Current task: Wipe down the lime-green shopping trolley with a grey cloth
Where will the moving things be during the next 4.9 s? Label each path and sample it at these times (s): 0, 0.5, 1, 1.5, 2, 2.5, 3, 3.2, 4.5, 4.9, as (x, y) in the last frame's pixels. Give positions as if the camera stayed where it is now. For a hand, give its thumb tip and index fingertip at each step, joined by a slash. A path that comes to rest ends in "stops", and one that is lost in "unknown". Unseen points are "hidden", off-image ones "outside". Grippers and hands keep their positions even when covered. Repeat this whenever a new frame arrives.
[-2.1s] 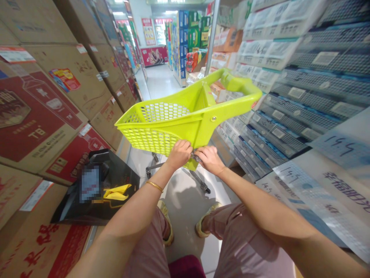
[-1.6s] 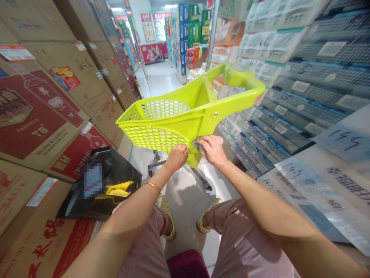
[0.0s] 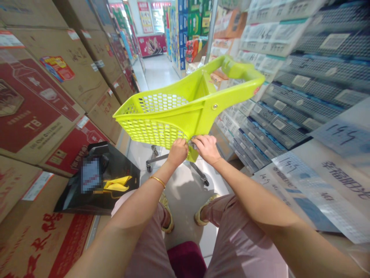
lime-green shopping trolley: (188, 114) (188, 115) (189, 114) (188, 114) (186, 114) (184, 113) (182, 113) (182, 114) (179, 112) (178, 109)
grey cloth: (193, 145) (192, 153) (192, 152) (195, 142) (190, 146) (193, 140) (195, 126) (196, 124) (197, 120) (193, 128)
left hand: (188, 147)/(187, 148) (189, 152)/(188, 153) (189, 152)/(188, 153) (190, 151)/(188, 154) (189, 151)/(188, 153) (189, 139)/(188, 138) (189, 138)/(187, 139) (189, 137)/(187, 139) (189, 122)/(191, 121) (187, 111)/(188, 107)
right hand: (195, 146)/(192, 141) (194, 153)/(190, 150) (194, 155)/(190, 150) (195, 145)/(192, 140) (192, 147)/(189, 143) (195, 141)/(192, 135) (196, 130)/(194, 123) (198, 127)/(195, 119) (199, 123)/(196, 115) (193, 128)/(191, 122)

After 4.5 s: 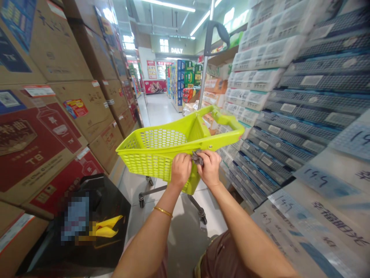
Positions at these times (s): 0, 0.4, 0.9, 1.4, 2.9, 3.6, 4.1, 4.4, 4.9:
grey cloth: (197, 158) (194, 165) (197, 152) (193, 161) (197, 149) (216, 144) (214, 144) (207, 147) (200, 150)
left hand: (190, 160)/(191, 158) (189, 151)/(189, 146) (188, 147)/(190, 142) (187, 145)/(190, 142) (190, 146)/(196, 141) (197, 145)/(197, 147) (197, 145)/(198, 148) (197, 146)/(199, 149) (195, 148)/(197, 152)
right hand: (199, 161)/(196, 154) (194, 165)/(191, 160) (198, 155)/(195, 148) (193, 159)/(192, 156) (200, 152)/(197, 145) (216, 147)/(216, 138) (215, 148)/(214, 139) (209, 150)/(208, 141) (201, 153)/(199, 145)

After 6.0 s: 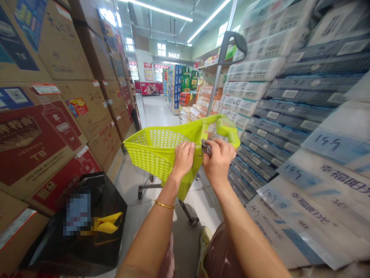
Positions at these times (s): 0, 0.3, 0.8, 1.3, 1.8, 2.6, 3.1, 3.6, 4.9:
grey cloth: (206, 147) (210, 147) (219, 145) (195, 150) (204, 149) (208, 148) (212, 147) (200, 149) (199, 148)
left hand: (193, 145)/(196, 149) (196, 145)/(198, 150) (194, 143)/(195, 151) (193, 145)/(195, 148) (194, 144)/(195, 149) (194, 144)/(195, 150) (194, 142)/(193, 151) (184, 141)/(187, 146) (195, 142)/(196, 147)
right hand: (207, 149)/(206, 143) (210, 151)/(209, 142) (219, 151)/(217, 143) (198, 153)/(196, 147) (206, 152)/(204, 144) (209, 152)/(206, 142) (213, 149)/(211, 141) (202, 154)/(200, 143) (202, 152)/(199, 145)

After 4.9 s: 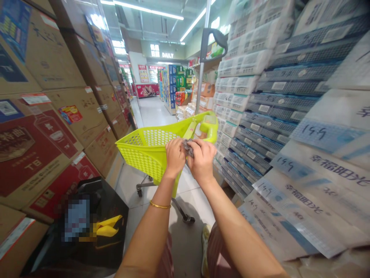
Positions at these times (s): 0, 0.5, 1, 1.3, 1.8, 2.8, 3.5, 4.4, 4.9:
lime-green shopping trolley: (169, 148) (169, 146) (166, 147) (163, 145) (162, 145) stops
grey cloth: (188, 148) (201, 143) (173, 145) (190, 136) (170, 145) (187, 138) (188, 140) (185, 142) (184, 141)
left hand: (184, 141)/(187, 147) (178, 139)/(182, 145) (174, 140)/(177, 144) (169, 137)/(174, 144) (170, 139)/(173, 144) (173, 138)/(177, 145) (173, 138)/(177, 146) (174, 139)/(178, 146) (165, 139)/(170, 146)
right hand: (191, 151)/(188, 144) (204, 147)/(201, 137) (175, 148)/(173, 142) (190, 140)/(187, 133) (172, 148)/(168, 141) (188, 142)/(186, 134) (189, 144)/(185, 135) (186, 146)/(182, 137) (186, 143)/(183, 137)

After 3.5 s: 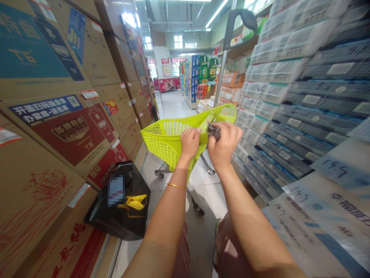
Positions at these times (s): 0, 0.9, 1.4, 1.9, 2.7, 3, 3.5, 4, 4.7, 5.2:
lime-green shopping trolley: (186, 137) (185, 138) (185, 137) (184, 138) (184, 138) (183, 138) (181, 138) (179, 138) (183, 137) (184, 136)
grey cloth: (213, 131) (211, 133) (211, 132) (206, 132) (217, 129) (195, 134) (209, 128) (178, 133) (197, 124) (183, 132)
left hand: (198, 129)/(201, 137) (198, 130)/(201, 138) (190, 130)/(194, 137) (199, 128)/(203, 137) (197, 129)/(195, 141) (190, 129)/(190, 140) (185, 130)/(183, 141) (174, 129)/(173, 140) (175, 128)/(175, 138) (178, 127)/(180, 138)
right hand: (215, 135)/(211, 126) (211, 138)/(208, 128) (212, 134)/(209, 128) (206, 133)/(204, 130) (218, 129)/(217, 125) (194, 135)/(193, 128) (208, 126)/(207, 123) (176, 132)/(175, 128) (196, 124)/(195, 123) (180, 132)/(178, 129)

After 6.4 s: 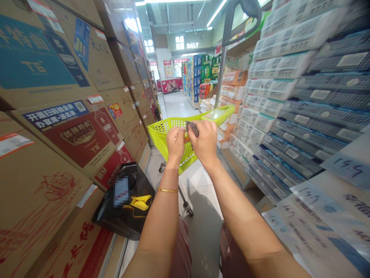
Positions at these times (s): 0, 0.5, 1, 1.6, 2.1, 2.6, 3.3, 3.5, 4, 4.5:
lime-green shopping trolley: (186, 137) (186, 137) (186, 136) (186, 136) (189, 133) stops
grey cloth: (193, 128) (201, 125) (192, 129) (192, 126) (184, 129) (213, 119) (209, 119) (213, 120) (185, 128) (205, 121)
left hand: (182, 126)/(182, 138) (182, 127)/(182, 139) (181, 128)/(180, 140) (167, 130)/(168, 138) (178, 126)/(177, 136) stops
right hand: (190, 128)/(189, 125) (198, 123)/(197, 122) (189, 128)/(188, 125) (188, 125)/(187, 124) (181, 129)/(181, 125) (211, 117)/(210, 117) (207, 119)/(206, 117) (212, 119)/(210, 116) (182, 129)/(182, 123) (202, 120)/(202, 117)

